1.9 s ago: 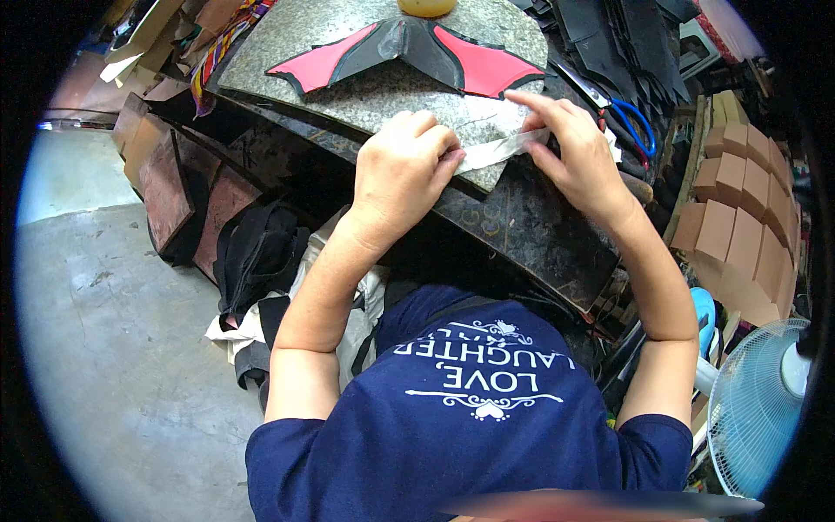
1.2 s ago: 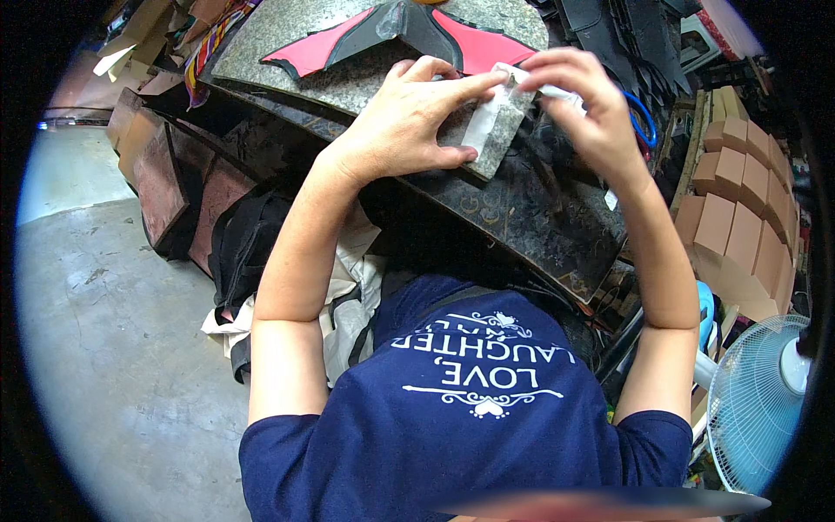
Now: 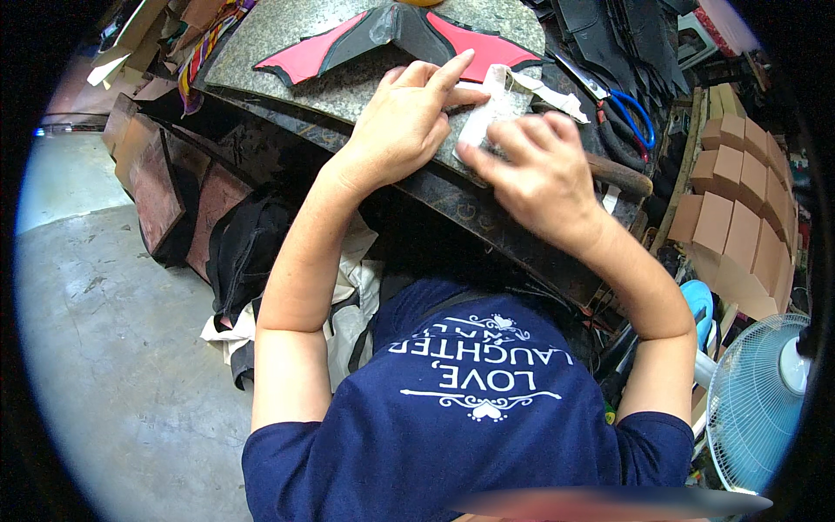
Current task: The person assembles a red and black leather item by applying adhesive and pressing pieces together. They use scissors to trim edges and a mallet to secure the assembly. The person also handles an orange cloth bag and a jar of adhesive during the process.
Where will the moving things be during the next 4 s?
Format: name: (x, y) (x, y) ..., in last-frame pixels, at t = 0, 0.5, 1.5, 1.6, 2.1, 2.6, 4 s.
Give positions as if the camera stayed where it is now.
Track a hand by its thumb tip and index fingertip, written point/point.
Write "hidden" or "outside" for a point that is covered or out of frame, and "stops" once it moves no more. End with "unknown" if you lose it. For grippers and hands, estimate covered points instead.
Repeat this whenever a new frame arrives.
red and black leather shoe upper: (395, 27) (395, 27) (395, 27) (395, 27) (449, 104) (451, 133) (449, 144)
long white fabric strip: (496, 91) (499, 89) (518, 111) (524, 108) (500, 133) (505, 123) (483, 147)
left hand: (436, 116)/(472, 53) (440, 115)/(472, 52) (376, 52)/(383, 16) (359, 4)/outside (452, 101)/(437, 68) (435, 102)/(438, 81) (443, 147)/(423, 91)
right hand: (499, 169)/(464, 147) (498, 179)/(470, 168) (503, 192)/(490, 159) (502, 184)/(499, 168) (501, 143)/(496, 131) (507, 114)/(498, 117) (490, 148)/(496, 150)

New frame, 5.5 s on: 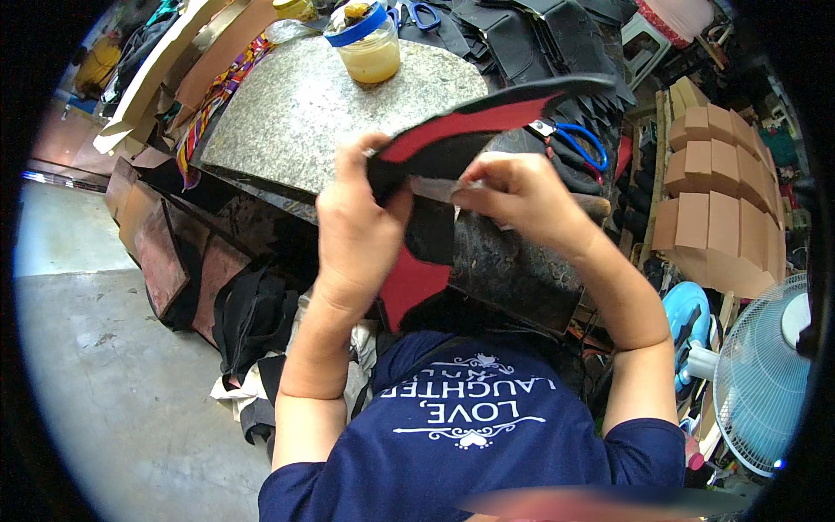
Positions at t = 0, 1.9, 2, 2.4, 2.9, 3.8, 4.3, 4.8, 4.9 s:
red and black leather shoe upper: (424, 183) (423, 177) (423, 176) (421, 176) (421, 183) (407, 194) (420, 199) (441, 223) (441, 222)
long white fabric strip: (450, 192) (471, 176) (470, 176) (468, 172) (491, 166) stops
wooden-handled hammer: (590, 206) (509, 125) (512, 124) (503, 140) (444, 168) (549, 239) stops
large scissors with blue and black handles: (565, 141) (565, 141) (565, 141) (565, 141) (565, 141) (565, 141) (575, 265) (553, 269) (557, 275)
left hand: (403, 184)/(378, 137) (395, 149)/(388, 120) (395, 150)/(387, 120) (391, 147)/(382, 117) (393, 152)/(383, 122) (376, 189)/(368, 155) (387, 211)/(375, 163) (410, 226)/(398, 175) (412, 227)/(400, 178)
right hand: (453, 192)/(460, 190) (510, 168)/(502, 137) (512, 168)/(504, 138) (514, 165)/(510, 133) (479, 176)/(466, 146) (586, 169)/(575, 140) (600, 277)/(567, 274) (564, 281)/(517, 280) (564, 279)/(511, 282)

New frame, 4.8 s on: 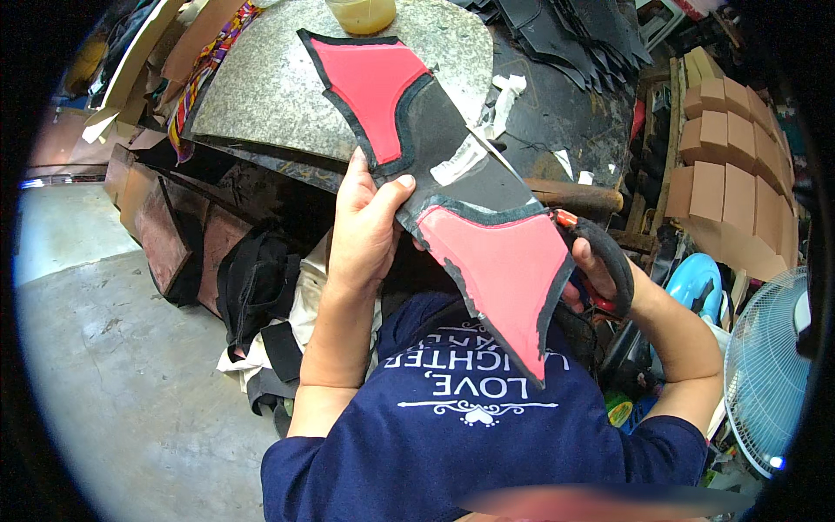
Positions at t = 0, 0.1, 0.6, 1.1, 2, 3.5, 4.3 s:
red and black leather shoe upper: (444, 176) (444, 176) (438, 168) (431, 167) (382, 163) (290, 184) (272, 184)
long white fabric strip: (502, 107) (502, 107) (502, 107) (502, 107) (502, 107) (498, 144) outside
large scissors with blue and black handles: (568, 228) (573, 235) (572, 241) (563, 223) (567, 259) (470, 31) (470, 31)
left hand: (411, 180)/(396, 127) (413, 182)/(399, 131) (407, 179)/(390, 128) (394, 171)/(374, 125) (349, 175)/(319, 131) (260, 198)/(264, 182) (250, 197)/(257, 187)
right hand: (580, 242)/(527, 240) (579, 240)/(521, 241) (574, 231)/(517, 260) (587, 231)/(526, 253) (555, 316)/(579, 242) (477, 115)/(487, 91) (523, 193)/(523, 147)

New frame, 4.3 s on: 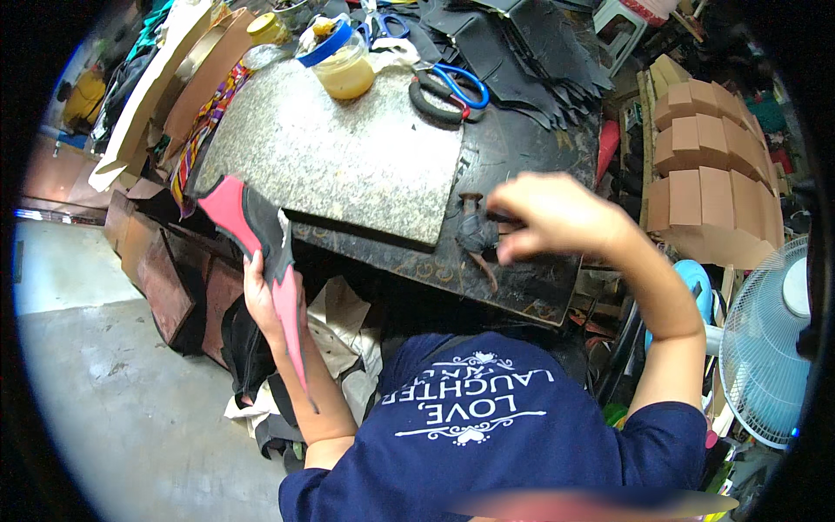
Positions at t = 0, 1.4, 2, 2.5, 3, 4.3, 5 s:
red and black leather shoe upper: (273, 241) (303, 230) (307, 236) (352, 220) (393, 168) (381, 154) (381, 154)
left hand: (253, 254)/(259, 244) (268, 239)/(277, 234) (272, 241)/(275, 224) (308, 207)/(307, 188) (345, 152)/(334, 137) (482, 353)/(502, 340) (335, 61)/(313, 2)
right hand: (501, 235)/(497, 193) (501, 328)/(477, 260) (487, 343)/(453, 313) (460, 294)/(432, 268) (522, 281)/(521, 225) (529, 198)/(535, 192) (552, 203)/(553, 197)

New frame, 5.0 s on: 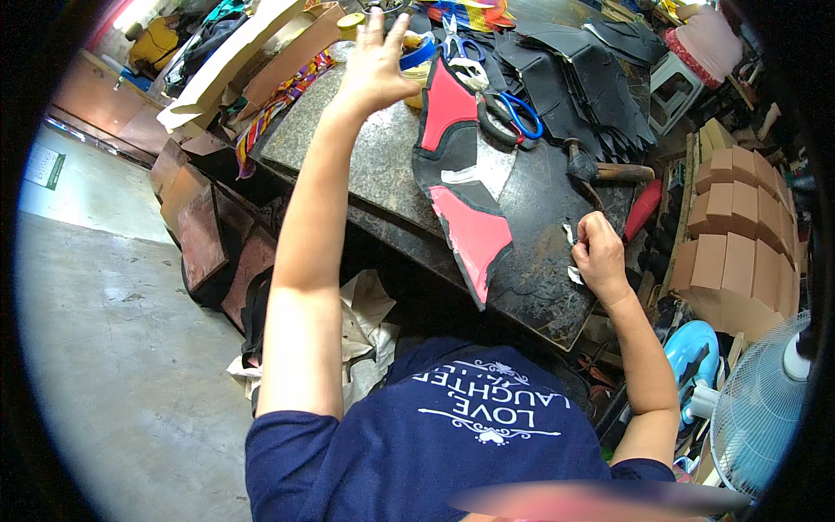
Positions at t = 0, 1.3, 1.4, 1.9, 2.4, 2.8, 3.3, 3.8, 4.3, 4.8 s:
adhesive jar with blue rim: (415, 65) (398, 45) (399, 53) (391, 67) stops
small white fabric scrap: (569, 234) (569, 234) (569, 234) (569, 234) (586, 263) (564, 316) hidden hidden hidden hidden
small white fabric scrap: (575, 275) (575, 275) (575, 275) (575, 275) (575, 275) (560, 319) hidden hidden hidden hidden
left hand: (415, 72)/(406, 15) (415, 56)/(411, 32) (414, 57)/(408, 28) (439, 142)/(421, 76) (500, 309)/(516, 269) (473, 330)/(483, 309) (470, 307)/(466, 295) (415, 304)/(408, 285) (441, 324)/(441, 314) (451, 269)/(452, 265)
right hand: (582, 240)/(584, 233) (568, 295)/(569, 269) (568, 296)/(569, 270) (576, 250)/(579, 227) (588, 261)/(590, 255) (570, 314)/(572, 312) (493, 327)/(473, 299) (525, 248)/(532, 190) (500, 310)/(492, 254) (511, 288)/(516, 238)

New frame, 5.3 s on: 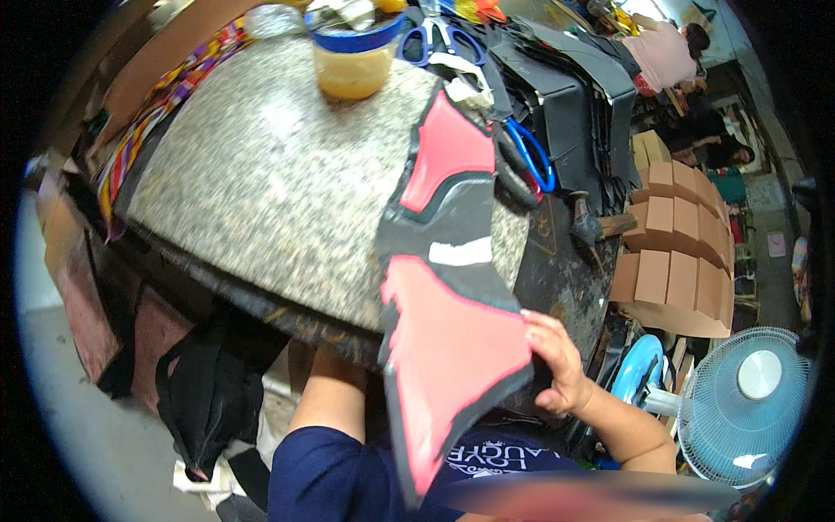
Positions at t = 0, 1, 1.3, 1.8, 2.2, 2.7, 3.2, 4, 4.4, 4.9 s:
right hand: (536, 411)/(519, 333) (538, 418)/(516, 347) (542, 418)/(515, 351) unknown

